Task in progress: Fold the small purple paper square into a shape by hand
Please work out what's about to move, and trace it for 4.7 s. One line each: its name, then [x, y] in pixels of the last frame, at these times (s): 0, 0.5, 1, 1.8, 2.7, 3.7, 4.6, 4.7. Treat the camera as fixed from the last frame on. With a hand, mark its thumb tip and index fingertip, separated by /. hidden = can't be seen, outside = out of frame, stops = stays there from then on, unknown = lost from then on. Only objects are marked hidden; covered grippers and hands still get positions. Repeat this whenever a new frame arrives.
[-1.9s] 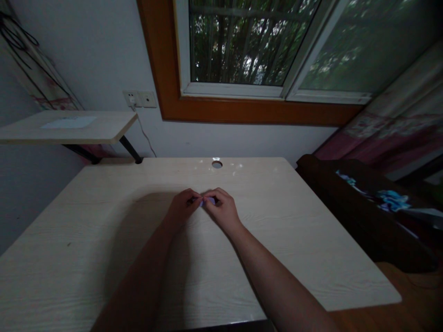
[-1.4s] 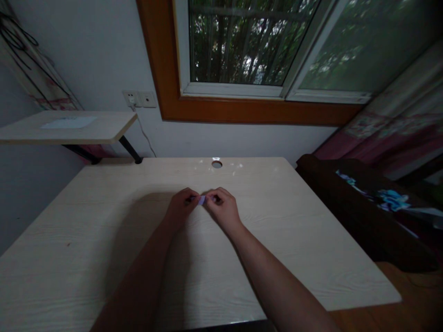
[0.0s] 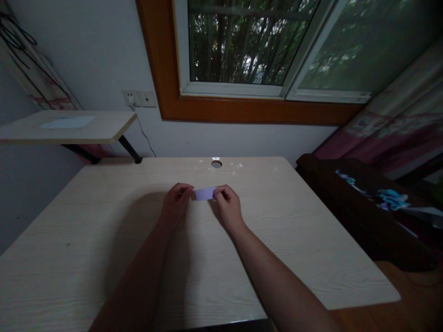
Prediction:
left hand: [191, 189]/[193, 190] [199, 197]/[200, 195] [199, 197]/[198, 199] [195, 195]/[195, 198] [189, 189]/[190, 188] [202, 200]/[202, 188] [201, 197]/[200, 187] [200, 195]/[200, 187]
right hand: [216, 191]/[214, 195] [212, 194]/[209, 198] [208, 197]/[206, 198] [215, 192]/[213, 194] [217, 191]/[214, 194] [213, 191]/[210, 196] [206, 195]/[205, 196] [207, 195]/[205, 196]

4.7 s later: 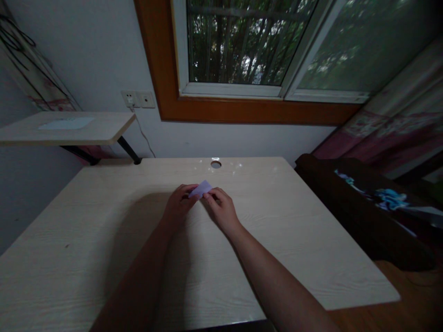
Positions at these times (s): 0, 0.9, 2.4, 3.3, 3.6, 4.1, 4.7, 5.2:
left hand: [198, 196]/[199, 188] [193, 193]/[192, 196] [197, 197]/[197, 195] [198, 196]/[193, 185] [201, 203]/[202, 195] [195, 194]/[197, 192] stops
right hand: [206, 196]/[203, 197] [209, 194]/[206, 197] [212, 194]/[205, 191] [208, 195]/[213, 185] [211, 192]/[213, 188] [207, 195]/[205, 195] [204, 197]/[202, 199] [205, 195]/[201, 198]

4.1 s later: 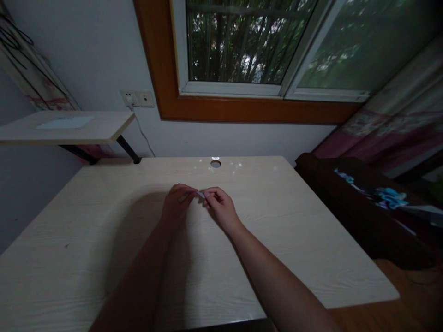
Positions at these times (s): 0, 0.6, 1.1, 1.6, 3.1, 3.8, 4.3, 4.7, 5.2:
right hand: [206, 194]/[205, 194] [203, 197]/[202, 199] [205, 194]/[201, 197] [199, 200]/[199, 199] [203, 197]/[202, 199] [205, 198]/[203, 199] [204, 197]/[202, 196] [205, 197]/[203, 199] [208, 194]/[205, 195]

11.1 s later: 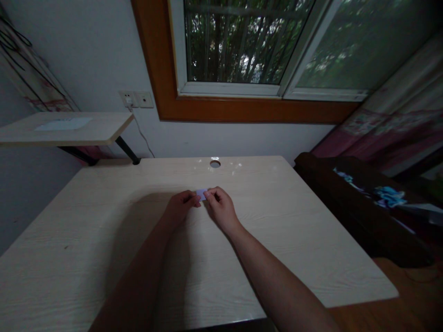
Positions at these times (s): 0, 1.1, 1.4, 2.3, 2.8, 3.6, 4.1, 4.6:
small purple paper square: [201, 195] [211, 188] [206, 192] [204, 196] [205, 197] [204, 198] [197, 194] [195, 194]
left hand: [199, 198]/[198, 203] [198, 198]/[197, 202] [196, 195]/[196, 189] [200, 200]/[200, 192] [201, 201]/[201, 193] [200, 199]/[202, 198] [192, 192]/[192, 192] [191, 190]/[190, 192]
right hand: [207, 193]/[206, 198] [217, 187]/[215, 193] [212, 189]/[211, 195] [209, 192]/[208, 198] [209, 192]/[209, 198] [207, 193]/[207, 201] [203, 196]/[204, 201] [201, 200]/[201, 200]

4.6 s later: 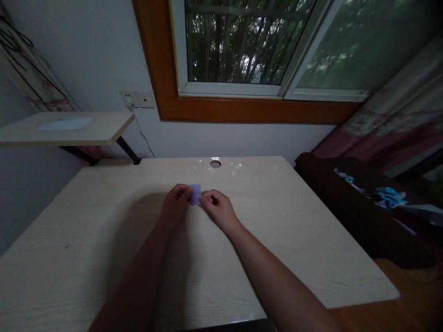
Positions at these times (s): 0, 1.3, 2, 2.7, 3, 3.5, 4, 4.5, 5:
small purple paper square: [195, 195] [198, 198] [200, 199] [200, 200] [201, 199] [203, 198] [204, 197] [199, 194] [201, 193]
left hand: [192, 190]/[191, 192] [196, 195]/[194, 190] [196, 195]/[193, 191] [197, 196]/[195, 193] [196, 196]/[195, 192] [198, 196]/[196, 192] [207, 214]/[201, 191] [193, 194]/[188, 182] [192, 191]/[189, 183]
right hand: [202, 200]/[202, 201] [207, 194]/[206, 199] [208, 194]/[207, 199] [209, 193]/[207, 199] [209, 195]/[207, 197] [206, 200]/[205, 202] [207, 197]/[207, 202] stops

